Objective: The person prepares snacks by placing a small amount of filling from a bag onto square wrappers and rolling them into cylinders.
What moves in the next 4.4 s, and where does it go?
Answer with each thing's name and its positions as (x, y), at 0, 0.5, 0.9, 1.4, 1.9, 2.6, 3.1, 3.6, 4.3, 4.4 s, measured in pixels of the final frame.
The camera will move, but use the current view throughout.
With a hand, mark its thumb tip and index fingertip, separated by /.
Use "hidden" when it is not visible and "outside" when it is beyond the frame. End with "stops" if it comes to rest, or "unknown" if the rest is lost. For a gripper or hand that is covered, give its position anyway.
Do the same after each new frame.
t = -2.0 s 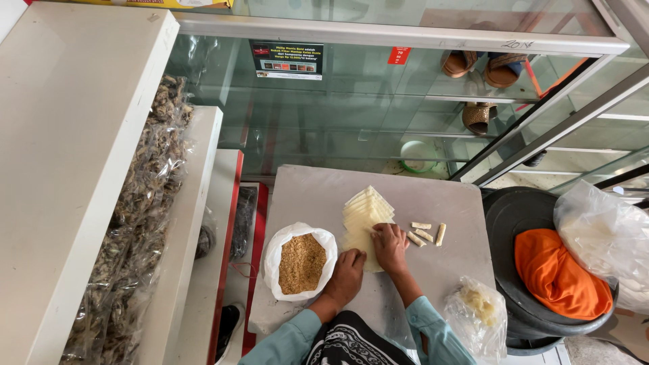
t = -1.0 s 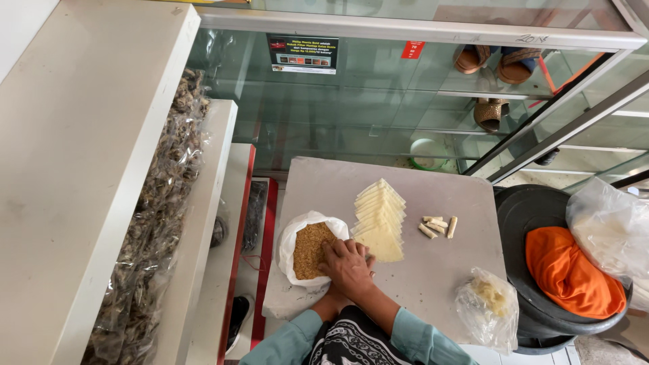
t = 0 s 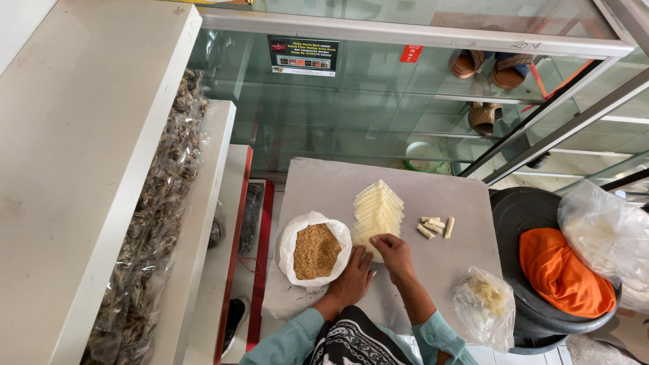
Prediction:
pale square pastry wrapper: (373, 245) (373, 245) (373, 245) (373, 245) (373, 245) (373, 245) (373, 245) (384, 248) stops
left hand: (373, 274)/(370, 254) (374, 272)/(370, 254) (374, 272)/(370, 253) (370, 275)/(369, 255) (372, 276)/(369, 255) (375, 273)/(371, 253) (373, 269)/(369, 254) (363, 250)/(364, 237) (367, 244)/(370, 236) (367, 247)/(371, 238)
right hand: (371, 239)/(371, 239) (385, 268)/(383, 243) (397, 257)/(390, 242) (344, 269)/(337, 250) (335, 246)/(338, 245) (392, 257)/(384, 240) (402, 263)/(398, 246) (397, 256)/(401, 255) (396, 252)/(401, 247) (397, 251)/(400, 246)

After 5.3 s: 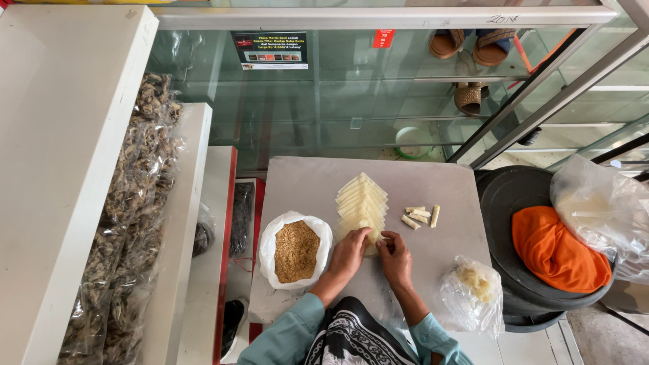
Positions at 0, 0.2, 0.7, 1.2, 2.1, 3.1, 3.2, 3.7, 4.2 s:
pale square pastry wrapper: (371, 243) (371, 242) (367, 240) (368, 239) (363, 239) (366, 240) (366, 240) (366, 238) (367, 228)
right hand: (379, 243)/(383, 234) (379, 242)/(382, 234) (372, 243)/(375, 232) (377, 240)/(381, 230) (368, 243)/(372, 231) (372, 257)/(374, 232) (373, 257)/(373, 233) (372, 245)/(374, 231) (372, 235)/(376, 223)

